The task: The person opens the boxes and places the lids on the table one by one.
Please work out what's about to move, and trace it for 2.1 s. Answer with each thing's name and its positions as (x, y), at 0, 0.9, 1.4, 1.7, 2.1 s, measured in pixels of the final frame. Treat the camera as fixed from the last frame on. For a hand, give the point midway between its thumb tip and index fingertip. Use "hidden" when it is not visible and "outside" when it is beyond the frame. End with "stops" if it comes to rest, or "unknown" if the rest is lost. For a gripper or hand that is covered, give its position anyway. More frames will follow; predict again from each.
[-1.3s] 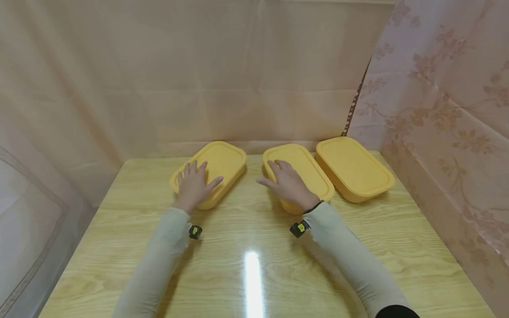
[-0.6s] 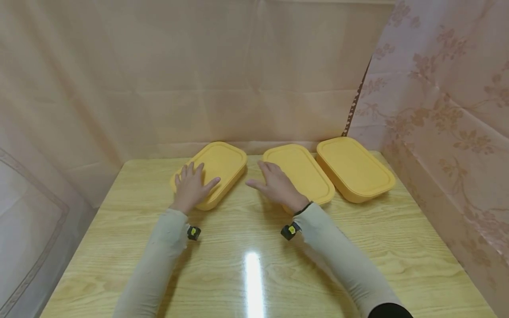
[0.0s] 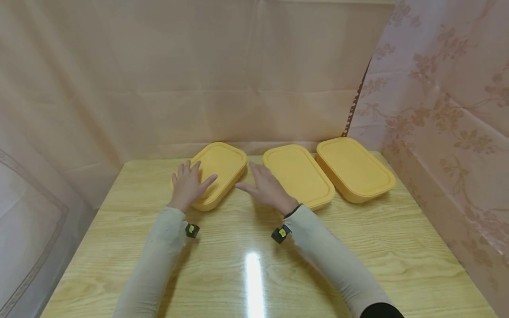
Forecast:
left hand: (209, 168) (200, 169) (196, 173) (193, 173) (189, 174)
right hand: (244, 172) (232, 175) (231, 179) stops

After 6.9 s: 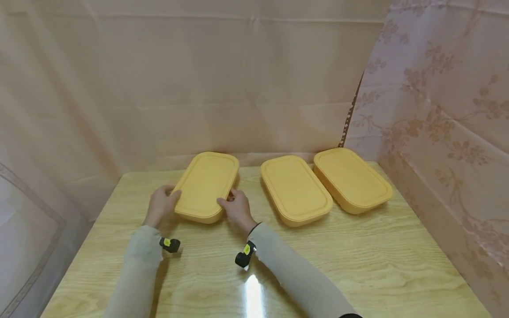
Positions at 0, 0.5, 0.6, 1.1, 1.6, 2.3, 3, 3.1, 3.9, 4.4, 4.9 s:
yellow plastic lid: (207, 184) (201, 184) (199, 184) (191, 186) (184, 186) stops
yellow plastic box: (203, 220) (197, 220) (195, 221) (189, 223) (182, 223) stops
left hand: (179, 188) (175, 189) (173, 189) (166, 193) (158, 194) stops
right hand: (221, 195) (219, 194) (217, 194) (211, 195) (205, 194) (205, 191) (202, 194) stops

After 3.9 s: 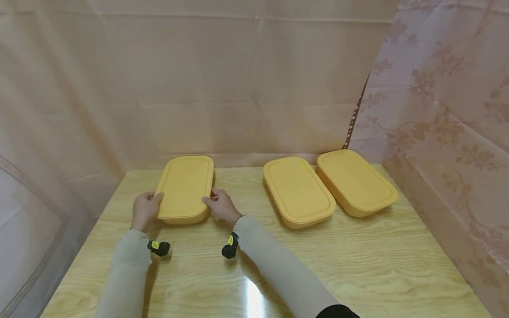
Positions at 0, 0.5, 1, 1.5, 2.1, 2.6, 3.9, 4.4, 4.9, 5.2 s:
yellow plastic box: (182, 222) (182, 222) (182, 221) (183, 220) (183, 220) (184, 220) (194, 220) (193, 219) (192, 220) (197, 219)
left hand: (159, 194) (160, 193) (160, 193) (165, 190) (178, 191) (188, 200) (191, 213) stops
right hand: (203, 194) (204, 195) (204, 196) (205, 197) (205, 196) (205, 196) (203, 200) (198, 208) (200, 210) (202, 210)

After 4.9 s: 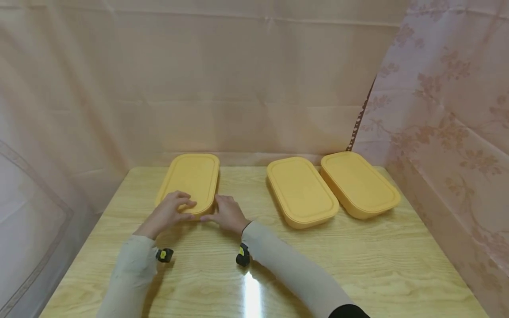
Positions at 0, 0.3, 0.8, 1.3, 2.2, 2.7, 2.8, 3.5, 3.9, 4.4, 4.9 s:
yellow plastic lid: (189, 184) (189, 184) (189, 184) (189, 184) (186, 178) (185, 174) (184, 174) (180, 166) (178, 165) (173, 166) (164, 169)
yellow plastic box: (196, 217) (201, 216) (204, 213) (206, 212) (202, 206) (200, 195) (200, 194) (194, 189) (192, 188) stops
left hand: (195, 211) (195, 212) (200, 213) (201, 213) (193, 203) (188, 197) (186, 197) (176, 191) (169, 189) (162, 189) (151, 187)
right hand: (204, 208) (206, 208) (207, 211) (207, 211) (205, 211) (204, 207) (205, 203) (209, 198) stops

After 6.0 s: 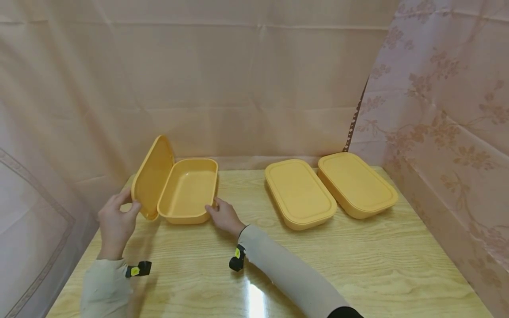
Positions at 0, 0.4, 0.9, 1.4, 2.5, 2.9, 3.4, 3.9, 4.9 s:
yellow plastic lid: (154, 178) (153, 179) (152, 182) (153, 184) (149, 185) (147, 186) (144, 186) (141, 189) (138, 196)
left hand: (136, 193) (134, 194) (134, 197) (137, 199) (125, 199) (122, 200) (117, 202) (114, 207) (109, 221)

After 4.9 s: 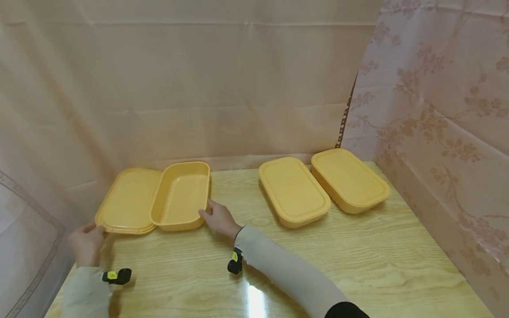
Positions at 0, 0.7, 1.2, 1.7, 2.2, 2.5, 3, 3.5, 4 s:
left hand: (101, 227) (103, 233) (103, 234) (105, 236) (107, 237) (106, 238) (107, 239) (106, 235) (112, 224)

